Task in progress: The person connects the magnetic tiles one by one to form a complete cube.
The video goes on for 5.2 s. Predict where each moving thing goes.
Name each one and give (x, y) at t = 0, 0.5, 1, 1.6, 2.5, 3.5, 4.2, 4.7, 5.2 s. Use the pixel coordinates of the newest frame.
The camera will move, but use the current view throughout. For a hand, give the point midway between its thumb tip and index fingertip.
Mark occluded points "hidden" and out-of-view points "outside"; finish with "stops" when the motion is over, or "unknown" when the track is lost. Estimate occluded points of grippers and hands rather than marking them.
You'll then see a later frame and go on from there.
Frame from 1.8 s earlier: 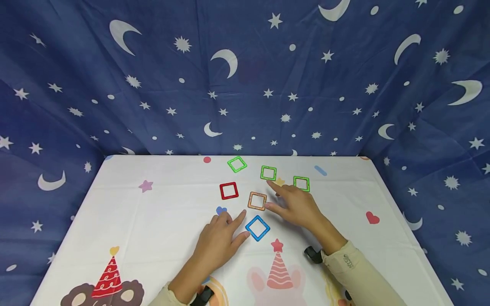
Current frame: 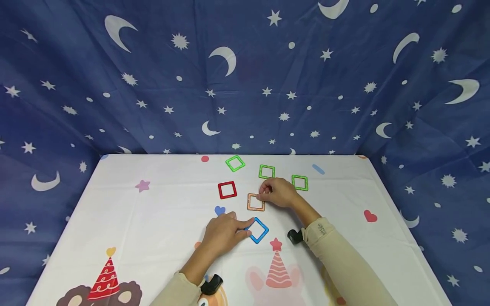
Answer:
blue square magnetic tile: (256, 229) (255, 233) (254, 234) (255, 235) (258, 225) (244, 222) stops
left hand: (252, 225) (250, 230) (248, 234) (252, 233) (250, 227) (242, 221) stops
right hand: (258, 196) (261, 196) (262, 198) (261, 197) (262, 199) (258, 200) (255, 202) stops

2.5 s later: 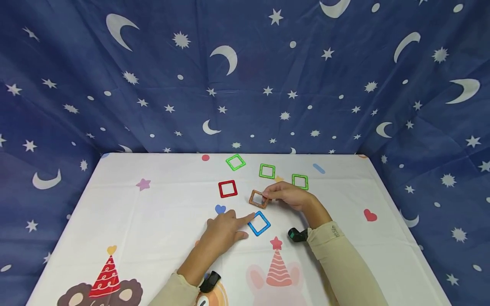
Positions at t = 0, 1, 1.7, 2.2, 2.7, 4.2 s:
blue square magnetic tile: (259, 224) (245, 221) (245, 221) (245, 221) (244, 218) (250, 219)
orange square magnetic tile: (259, 199) (255, 200) (252, 205) (249, 205) (248, 205) (245, 207)
left hand: (250, 226) (242, 220) (240, 221) (239, 221) (239, 219) (240, 210)
right hand: (262, 198) (259, 199) (255, 201) (253, 204) (253, 204) (250, 203)

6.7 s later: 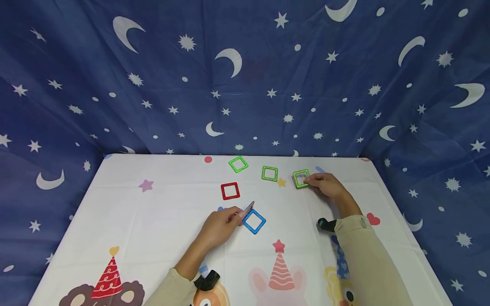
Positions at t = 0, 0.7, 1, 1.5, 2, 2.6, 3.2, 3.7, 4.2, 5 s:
orange square magnetic tile: (247, 211) (248, 211) (247, 211) (244, 210) (243, 209) (244, 210) (244, 210) (244, 210) (240, 214) (238, 217)
green square magnetic tile: (302, 178) (288, 184) (277, 190) (263, 195) (258, 196) (256, 201) (255, 202) (254, 203) (248, 205) (247, 206)
left hand: (243, 217) (243, 217) (243, 217) (243, 217) (243, 217) (243, 217) (243, 216) (244, 217) (241, 209) (242, 207)
right hand: (304, 180) (289, 185) (280, 191) (264, 195) (258, 195) (257, 199) (256, 203) (257, 201) (253, 202) (252, 202)

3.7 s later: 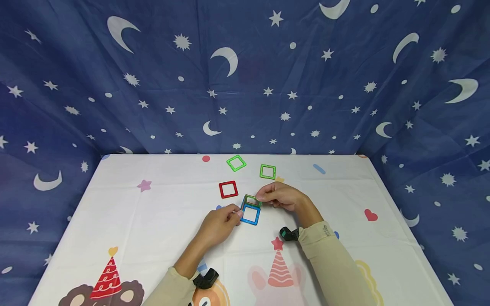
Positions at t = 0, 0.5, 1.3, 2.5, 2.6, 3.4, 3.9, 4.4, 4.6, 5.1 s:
orange square magnetic tile: (242, 208) (238, 213) (236, 216) (238, 218) stops
green square magnetic tile: (252, 201) (246, 204) (245, 205) (245, 204) (245, 205) (243, 206) stops
green square magnetic tile: (267, 172) (267, 172) (267, 172) (267, 172) (267, 172) (267, 172) (268, 175) (266, 177) (267, 181) (262, 190)
left hand: (242, 215) (239, 207) (240, 205) (240, 207) (240, 207) (239, 208) stops
right hand: (255, 199) (251, 201) (250, 201) (253, 191) (257, 185) (270, 168) (272, 170) (272, 173) (273, 178) (271, 191)

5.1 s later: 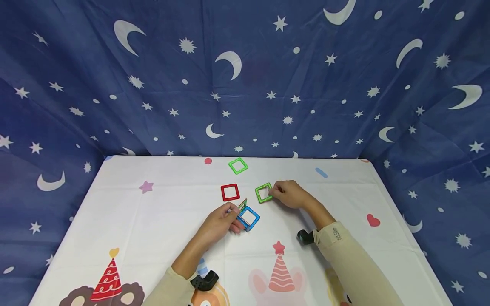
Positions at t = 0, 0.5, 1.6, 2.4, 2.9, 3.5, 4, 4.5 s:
green square magnetic tile: (264, 193) (260, 199) (253, 204) (252, 204) (251, 204) (248, 203) stops
right hand: (273, 194) (263, 203) (253, 207) (254, 204) (255, 204) (252, 201) (250, 192) (236, 184)

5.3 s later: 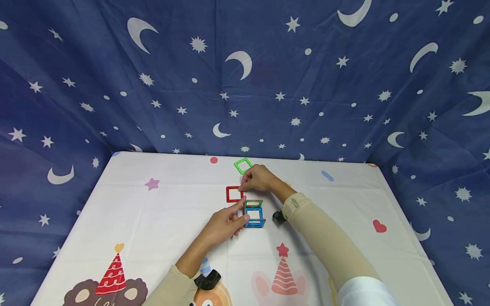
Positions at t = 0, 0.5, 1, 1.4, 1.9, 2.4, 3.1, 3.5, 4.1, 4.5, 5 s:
red square magnetic tile: (235, 194) (236, 191) (260, 178) (270, 203) (267, 209) (265, 213) stops
right hand: (241, 189) (244, 190) (264, 181) (273, 204) (266, 212) (264, 216) (262, 213) (264, 208) (254, 168) (250, 166) (254, 172)

